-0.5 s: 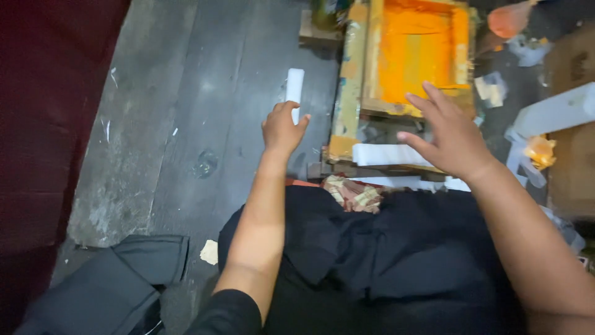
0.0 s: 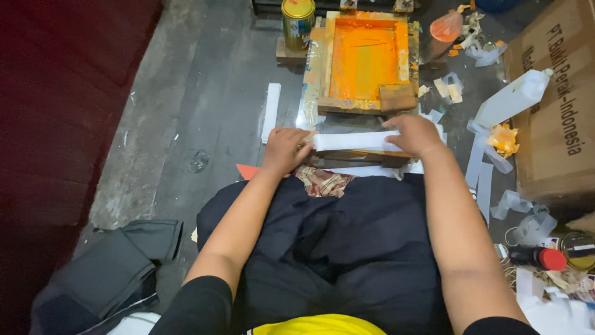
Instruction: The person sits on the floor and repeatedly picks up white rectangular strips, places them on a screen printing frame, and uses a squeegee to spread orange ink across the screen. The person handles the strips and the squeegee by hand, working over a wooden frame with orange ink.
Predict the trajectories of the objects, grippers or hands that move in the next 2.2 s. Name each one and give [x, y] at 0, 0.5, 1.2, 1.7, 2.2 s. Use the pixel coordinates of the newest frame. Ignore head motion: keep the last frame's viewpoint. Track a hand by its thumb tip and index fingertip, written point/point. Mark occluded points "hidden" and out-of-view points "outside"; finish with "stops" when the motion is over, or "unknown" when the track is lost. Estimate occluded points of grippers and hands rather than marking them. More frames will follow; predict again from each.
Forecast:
white rectangular strip: [356, 140] [348, 141] [345, 139] [351, 139] [355, 113]
left hand: [313, 144]/[310, 133] [321, 153]/[323, 146] [318, 151]/[318, 151] [323, 140]/[324, 136] [319, 126]/[320, 123]
right hand: [387, 139]/[385, 126] [386, 149]/[376, 137] [382, 148]/[382, 150] [390, 144]/[386, 144] [394, 124]/[398, 119]

